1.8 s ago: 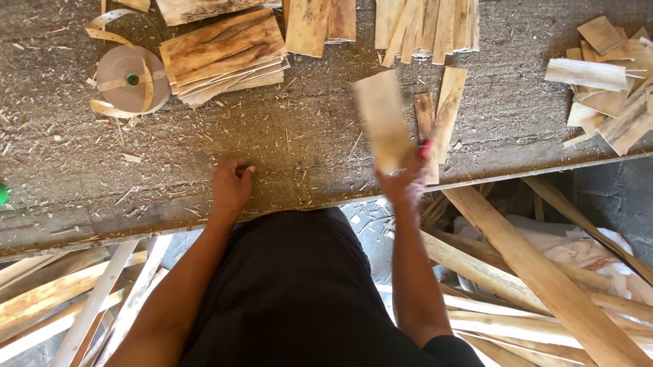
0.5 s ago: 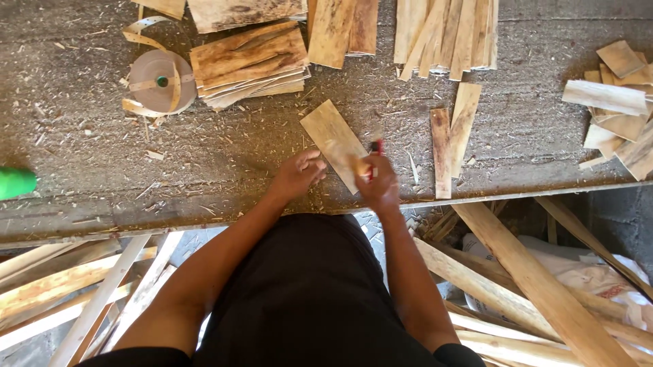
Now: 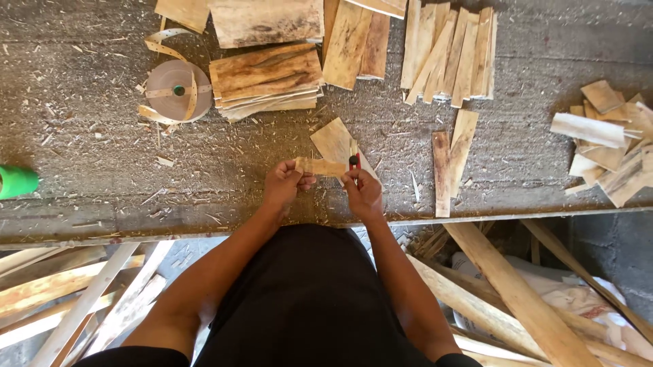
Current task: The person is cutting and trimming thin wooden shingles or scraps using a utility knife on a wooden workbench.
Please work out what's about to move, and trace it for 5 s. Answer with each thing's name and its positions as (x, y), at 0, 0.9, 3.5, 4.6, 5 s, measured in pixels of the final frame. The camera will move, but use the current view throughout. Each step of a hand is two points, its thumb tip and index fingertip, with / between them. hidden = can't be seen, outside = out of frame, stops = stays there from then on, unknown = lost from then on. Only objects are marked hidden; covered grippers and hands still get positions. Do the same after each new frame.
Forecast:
red utility knife: (355, 162) (349, 173) (480, 193) (422, 151) (409, 149)
short tan wood strip: (322, 167) (311, 176) hidden hidden hidden
reddish-brown narrow wood strip: (442, 174) (442, 174) (459, 167) (386, 148) (368, 148)
yellowish narrow wood strip: (461, 150) (461, 150) (472, 157) (384, 138) (366, 135)
left hand: (299, 166)/(303, 165) (284, 168)/(285, 169) unknown
right hand: (344, 177)/(345, 178) (339, 189)/(341, 187) (439, 192)/(465, 192) (397, 180)/(408, 161) (386, 183)/(399, 153)

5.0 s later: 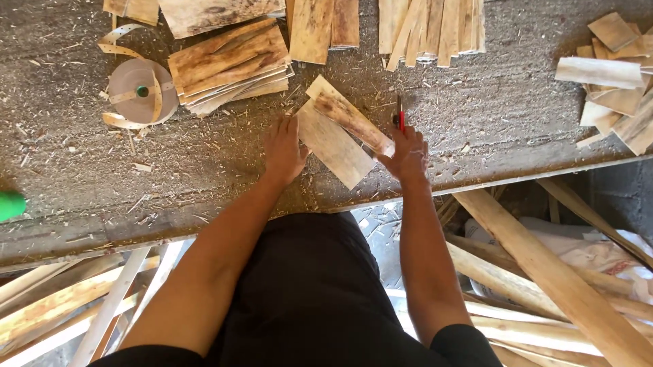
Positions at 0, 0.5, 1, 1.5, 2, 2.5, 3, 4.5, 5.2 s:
red utility knife: (400, 119) (441, 125) (431, 120) (398, 112) (406, 119) (406, 120) (418, 119) (415, 117) (414, 123)
wide pale wooden shingle: (334, 145) (339, 146) (335, 145) (337, 151) (342, 151) (342, 153) (345, 155) (342, 158) (352, 125)
reddish-brown narrow wood strip: (353, 124) (401, 97) (413, 93) (412, 103) stops
yellowish narrow wood strip: (347, 111) (347, 111) (347, 111) (341, 115) (351, 125) (351, 124) (352, 124) (352, 122) hidden
left hand: (310, 149)/(294, 115) (303, 147)/(293, 121) (302, 157)/(290, 128) (309, 161)/(295, 130) (315, 163)/(308, 122) (315, 166)/(312, 121) (316, 164)/(312, 120) (300, 159)/(293, 157) (302, 132)/(302, 126)
right hand: (379, 159)/(390, 125) (410, 140)/(420, 134) (402, 141)/(416, 128) (376, 146)/(386, 121) (382, 156)/(394, 131) (381, 154)/(394, 131) (394, 144)/(402, 129) (394, 140)/(402, 126) (387, 135)/(396, 128)

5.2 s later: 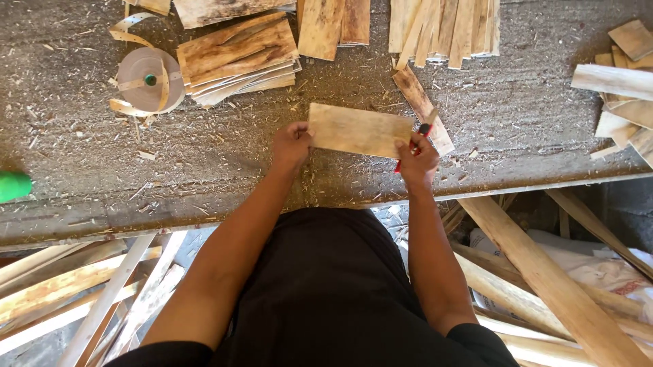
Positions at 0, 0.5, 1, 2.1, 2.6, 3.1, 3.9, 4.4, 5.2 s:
red utility knife: (423, 131) (425, 135) (413, 127) (398, 116) (394, 116) (395, 116) (389, 104) stops
wide pale wooden shingle: (360, 131) (364, 130) (350, 132) (338, 128) (338, 128) (337, 128) (332, 124) (334, 121) (337, 120)
left hand: (311, 135)/(311, 129) (311, 123)/(314, 121) (305, 125)/(303, 123) (294, 125)/(289, 123) (291, 125)/(289, 124) (290, 123)/(290, 118) (285, 130)/(281, 121) (284, 118)/(286, 115) (289, 120)/(288, 119)
right hand: (396, 142)/(405, 135) (397, 144)/(408, 142) (386, 139)/(400, 134) (361, 151)/(387, 119) (361, 148)/(386, 121) (360, 151)/(385, 124) (359, 139)/(381, 110) stops

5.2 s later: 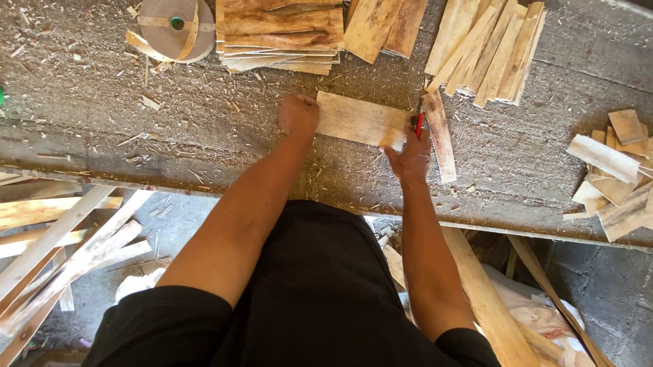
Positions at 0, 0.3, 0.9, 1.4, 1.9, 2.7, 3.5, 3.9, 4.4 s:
red utility knife: (418, 122) (421, 121) (424, 120) (423, 123) (423, 120) (429, 121) (430, 123) (427, 134) (405, 138)
left hand: (314, 108)/(314, 106) (311, 110)/(315, 108) (318, 113)/(313, 106) (316, 113)/(313, 103) (313, 114)/(309, 103) (309, 110)/(309, 101) (371, 145)/(394, 131) (375, 146)/(387, 127) (376, 147)/(386, 127)
right hand: (382, 149)/(409, 126) (380, 150)/(409, 127) (396, 135)/(406, 126) (392, 138)/(404, 132) (393, 139)/(409, 125) (393, 142)/(411, 124) (391, 143)/(411, 125) (415, 149)/(415, 134) (403, 162)/(413, 134)

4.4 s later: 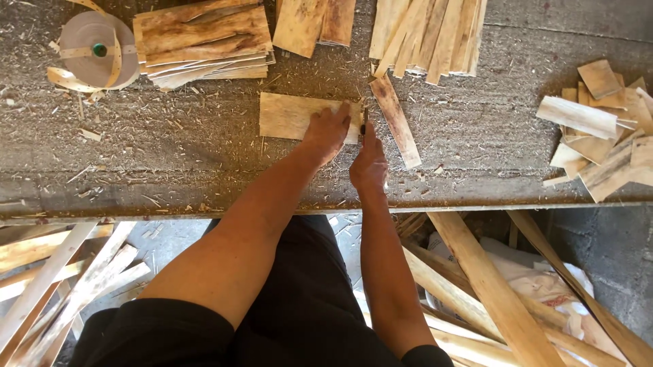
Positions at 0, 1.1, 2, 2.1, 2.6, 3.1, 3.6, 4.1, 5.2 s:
red utility knife: (364, 126) (358, 152) (372, 141) (368, 140) (363, 141) (361, 157) (370, 138) (362, 138) (360, 156)
left hand: (338, 139)/(346, 116) (342, 134)/(347, 116) (338, 148)/(352, 126) stops
right hand: (366, 152)/(372, 120) (361, 165)/(362, 145) (371, 153)/(377, 132) (369, 152)/(374, 129) (365, 153)/(367, 133) (369, 174)/(363, 153) (370, 152)/(373, 131) (365, 151)/(366, 130) (366, 168)/(364, 149)

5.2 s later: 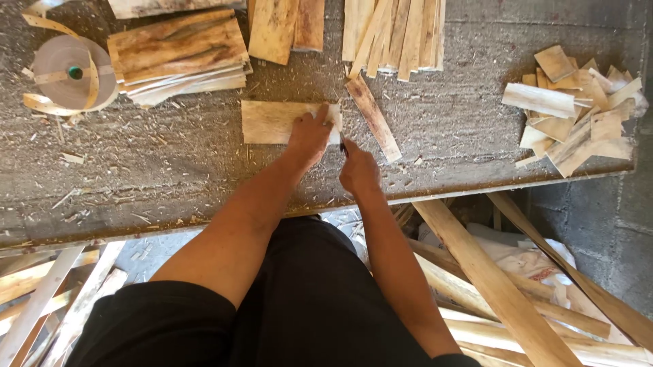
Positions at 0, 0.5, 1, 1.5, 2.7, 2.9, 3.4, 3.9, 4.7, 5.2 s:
red utility knife: (343, 147) (346, 124) (340, 134) (346, 141) (343, 152) (345, 128) (341, 139) (360, 166) (381, 169) (381, 169)
wide pale wooden shingle: (291, 122) (290, 123) (290, 122) (291, 122) (287, 123) (289, 123) (289, 123) (291, 124) (262, 179) (261, 179)
left hand: (319, 137)/(328, 121) (319, 138)/(328, 120) (319, 138)/(328, 120) (319, 139)/(328, 121) (316, 137)/(326, 120) (315, 138)/(326, 121) (316, 139)/(327, 120) (320, 140)/(330, 123) (292, 190)/(297, 169) (292, 198)/(298, 170)
right hand: (349, 157)/(345, 140) (351, 136)/(349, 118) (349, 146)/(343, 126) (351, 152)/(347, 135) (352, 161)/(345, 144) (350, 141)/(347, 124) (350, 152)/(342, 133) (364, 174)/(370, 171) (342, 134)/(332, 110) (335, 138)/(331, 124)

